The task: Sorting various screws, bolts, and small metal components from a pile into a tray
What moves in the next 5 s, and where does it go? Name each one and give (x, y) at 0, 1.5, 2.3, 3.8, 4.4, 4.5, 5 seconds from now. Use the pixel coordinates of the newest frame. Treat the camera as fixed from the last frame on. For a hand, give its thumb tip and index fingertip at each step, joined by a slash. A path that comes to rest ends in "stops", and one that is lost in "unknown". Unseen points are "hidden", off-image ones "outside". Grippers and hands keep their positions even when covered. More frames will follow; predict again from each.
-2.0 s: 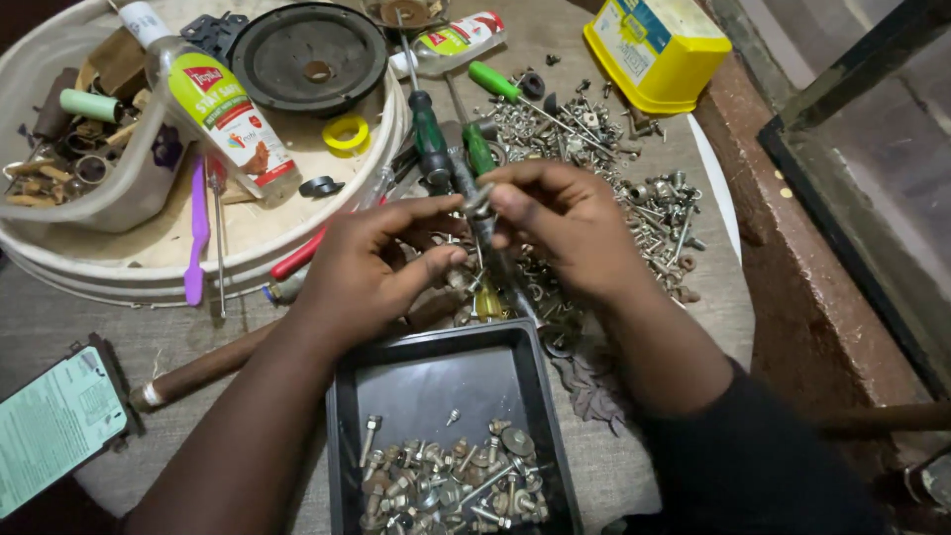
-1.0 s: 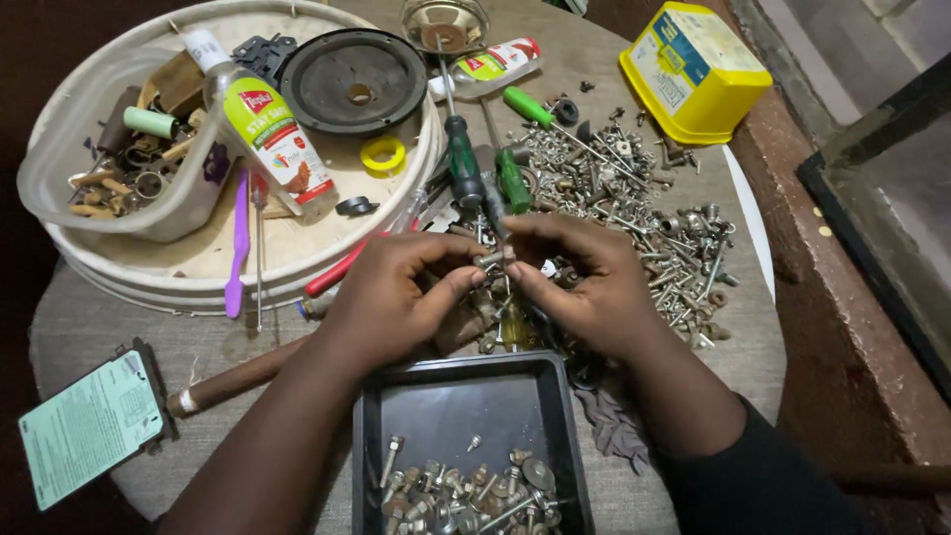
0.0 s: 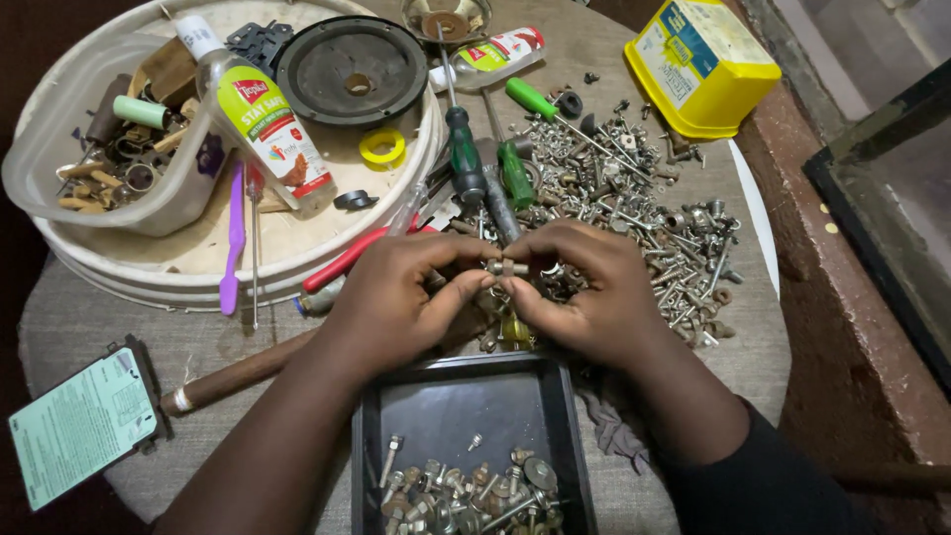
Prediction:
left hand: (485, 275)/(503, 253) (474, 269)/(479, 267) (486, 292)/(489, 271) (500, 293)/(506, 266) (496, 293)/(502, 290) stops
right hand: (506, 281)/(508, 258) (620, 215)/(622, 197) (587, 269)/(558, 247) (513, 294)/(512, 255) (525, 283)/(521, 256) (525, 270)/(511, 276) (521, 282)/(514, 252)

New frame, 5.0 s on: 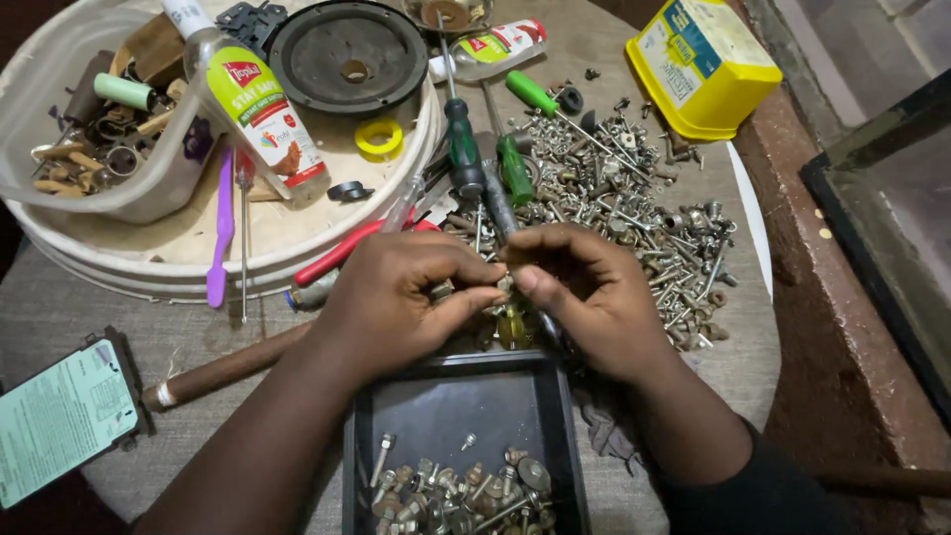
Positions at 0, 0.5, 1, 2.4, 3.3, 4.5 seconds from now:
short metal bolt: (505, 282) (502, 279) (499, 285) (496, 287) (496, 299) hidden
left hand: (502, 292)/(505, 288) (497, 289)/(501, 282) (493, 296)/(496, 283) (489, 300)/(492, 285) (493, 313)/(497, 295) (440, 214)/(452, 203)
right hand: (523, 281)/(515, 250) (520, 272)/(511, 260) (543, 277)/(548, 225) (857, 401)/(863, 405) (871, 383)/(835, 366) (529, 291)/(492, 172)

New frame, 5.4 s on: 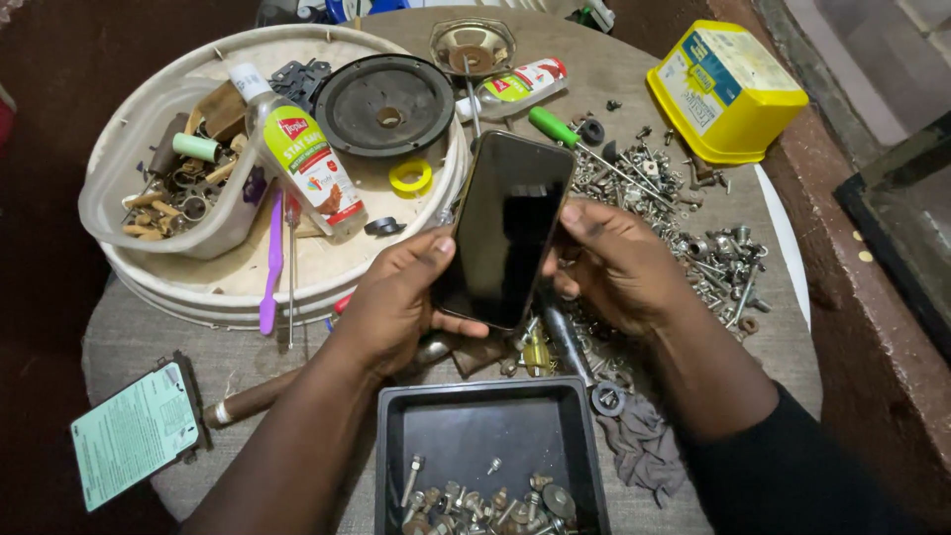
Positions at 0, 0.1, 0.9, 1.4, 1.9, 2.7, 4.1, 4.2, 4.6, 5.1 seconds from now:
smartphone in a yellowish case: (505, 230) (504, 228) (503, 215) (494, 213) (478, 228) (493, 244) (475, 230) (489, 243) (473, 233) (471, 230)
left hand: (455, 243)/(485, 230) (448, 246)/(476, 233) (451, 245)/(478, 229) (452, 247)/(471, 229) (453, 264)/(468, 231) (462, 257)/(477, 258) (452, 255)/(473, 223) (467, 266)/(486, 235) (445, 255)/(470, 229) (445, 256)/(467, 221)
right hand: (568, 218)/(541, 213) (571, 215)/(553, 218) (526, 256)/(519, 193) (511, 291)/(527, 190) (511, 285)/(517, 202) (514, 254)/(489, 252) (500, 293)/(517, 188) (507, 268)/(545, 148) (497, 312)/(509, 284) (490, 318)/(503, 250)

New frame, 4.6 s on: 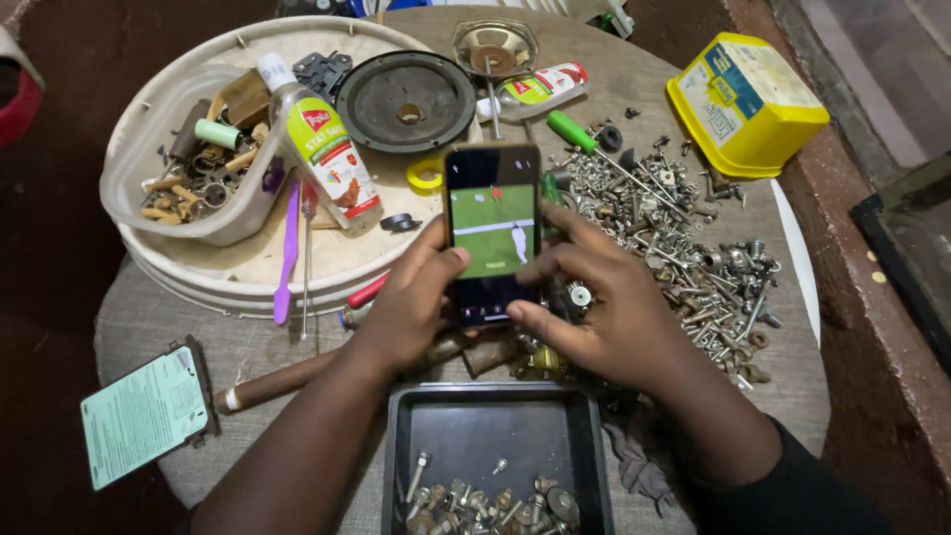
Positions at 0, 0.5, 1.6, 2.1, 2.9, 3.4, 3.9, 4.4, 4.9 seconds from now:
smartphone in a yellowish case: (493, 233) (492, 230) (499, 231) (507, 239) (511, 239) (512, 239) (499, 232) stops
left hand: (464, 253)/(489, 229) (464, 254)/(487, 221) (469, 254)/(495, 230) (478, 265)/(502, 227) (480, 267)/(506, 230) (475, 262)/(504, 238) (464, 255)/(492, 232) stops
right hand: (515, 313)/(528, 286) (507, 319)/(524, 252) (515, 303)/(550, 172) (496, 306)/(505, 216) (532, 266)/(553, 193) (542, 261)/(549, 195) (535, 267)/(533, 206) (535, 259)/(526, 217) (513, 288)/(504, 253)

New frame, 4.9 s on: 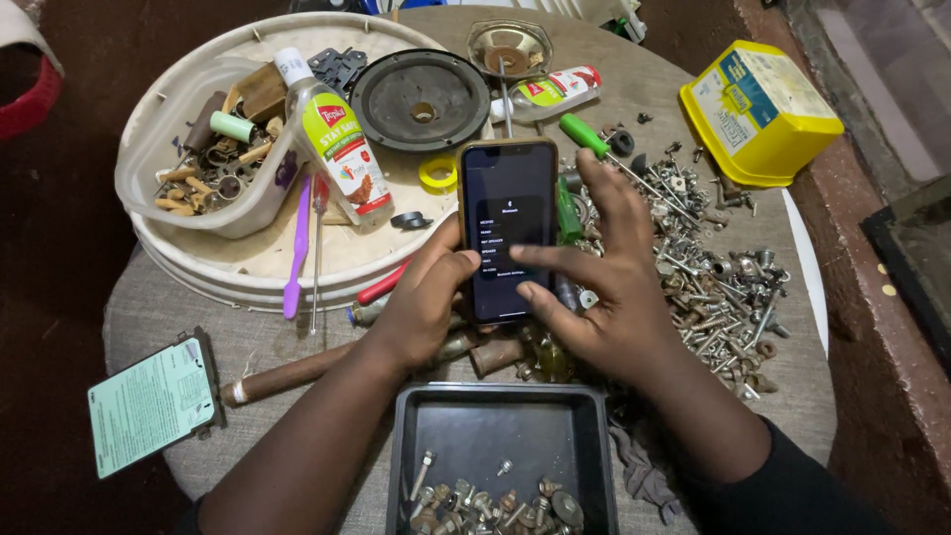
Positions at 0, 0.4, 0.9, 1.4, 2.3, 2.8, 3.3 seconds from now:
right hand: (524, 290)/(516, 255) (518, 297)/(511, 283) (519, 297)/(517, 236) (519, 295)/(514, 233) (536, 274)/(559, 196) (520, 296)/(570, 178) (517, 296)/(571, 177)

